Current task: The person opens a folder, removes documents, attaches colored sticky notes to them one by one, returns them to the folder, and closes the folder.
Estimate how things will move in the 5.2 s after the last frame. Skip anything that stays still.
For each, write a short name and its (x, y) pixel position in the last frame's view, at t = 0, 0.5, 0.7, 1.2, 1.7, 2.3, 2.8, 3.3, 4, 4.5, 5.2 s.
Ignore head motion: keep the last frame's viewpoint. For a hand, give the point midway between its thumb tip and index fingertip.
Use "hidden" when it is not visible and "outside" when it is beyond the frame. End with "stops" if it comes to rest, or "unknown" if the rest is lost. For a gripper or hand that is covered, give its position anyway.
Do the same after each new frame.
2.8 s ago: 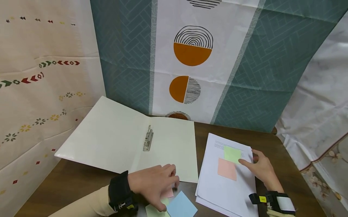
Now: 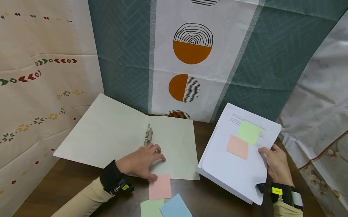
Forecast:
white clip folder: (140, 141) (152, 142) (161, 143) (171, 143) stops
stack of white documents with notes attached: (239, 153) (242, 153) (242, 154) (244, 152) (244, 152) (233, 151) (209, 150) (203, 153) (201, 153) stops
pink sticky note pad: (160, 187) (166, 186) (176, 186) (185, 186) (191, 204) (185, 204) stops
blue sticky note pad: (176, 209) (176, 209) (176, 209) (176, 209) (173, 214) stops
left hand: (159, 170) (174, 172) (184, 174) (190, 178) (193, 204) (181, 177) (167, 166) (165, 167) (165, 167) (168, 167) (168, 168)
right hand: (264, 143) (266, 144) (267, 144) (267, 143) (267, 143) (256, 141) (230, 138) (221, 140) (223, 138) (220, 138) (202, 166)

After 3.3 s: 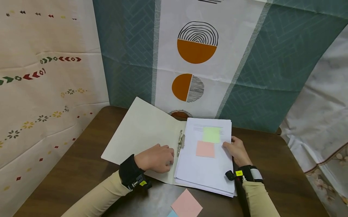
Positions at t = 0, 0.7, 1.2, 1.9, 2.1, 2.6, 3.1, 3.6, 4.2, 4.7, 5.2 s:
right hand: (224, 141) (227, 140) (224, 139) (205, 168) (200, 175) (198, 176) (199, 174) (199, 147) (196, 125) (193, 128) (194, 128)

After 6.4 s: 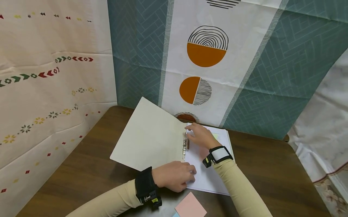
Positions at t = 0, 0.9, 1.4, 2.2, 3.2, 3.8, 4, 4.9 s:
left hand: (187, 184) (188, 184) (188, 184) (185, 190) (183, 191) (183, 191) (183, 191) (182, 186)
right hand: (185, 132) (185, 133) (184, 140) (182, 156) (183, 160) (183, 162) (184, 162) (192, 152)

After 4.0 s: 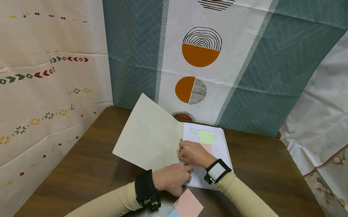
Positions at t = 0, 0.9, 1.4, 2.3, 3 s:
left hand: (180, 188) (179, 183) (179, 177) (170, 147) (115, 127)
right hand: (181, 160) (189, 150) (210, 151) (210, 166) (210, 166)

